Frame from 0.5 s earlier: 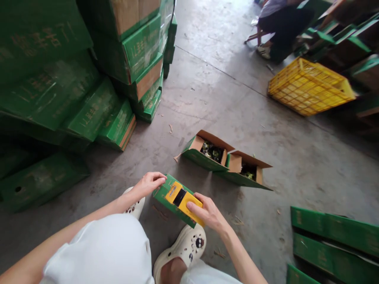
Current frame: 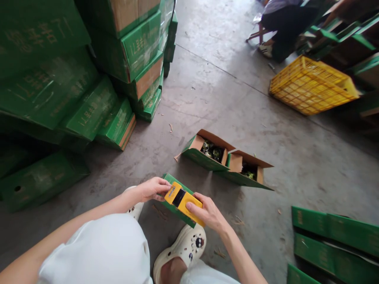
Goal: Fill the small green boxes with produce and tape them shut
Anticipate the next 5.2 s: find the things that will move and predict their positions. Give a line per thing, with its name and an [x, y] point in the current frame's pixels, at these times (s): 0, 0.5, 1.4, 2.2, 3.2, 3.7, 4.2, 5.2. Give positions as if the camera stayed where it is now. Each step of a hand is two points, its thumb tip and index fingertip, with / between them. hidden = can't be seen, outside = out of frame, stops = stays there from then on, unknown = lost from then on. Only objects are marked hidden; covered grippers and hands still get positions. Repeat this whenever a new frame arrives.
yellow tape dispenser: [185, 202] [187, 206] [177, 198] [177, 199] [198, 217] [189, 211] [208, 226] [201, 226]
left hand: [173, 188]/[172, 190] [155, 174]/[152, 176] [160, 177]/[158, 181] [161, 180]/[163, 164] [165, 209]/[178, 178] [165, 206]/[185, 189] [170, 207]/[185, 186] [171, 215]/[191, 197]
right hand: [186, 203]/[192, 207] [187, 204]/[195, 212] [178, 196]/[187, 204] [178, 197]/[186, 203] [197, 214]/[204, 220] [193, 212]/[199, 214] [207, 222]/[212, 229] [204, 226]/[208, 228]

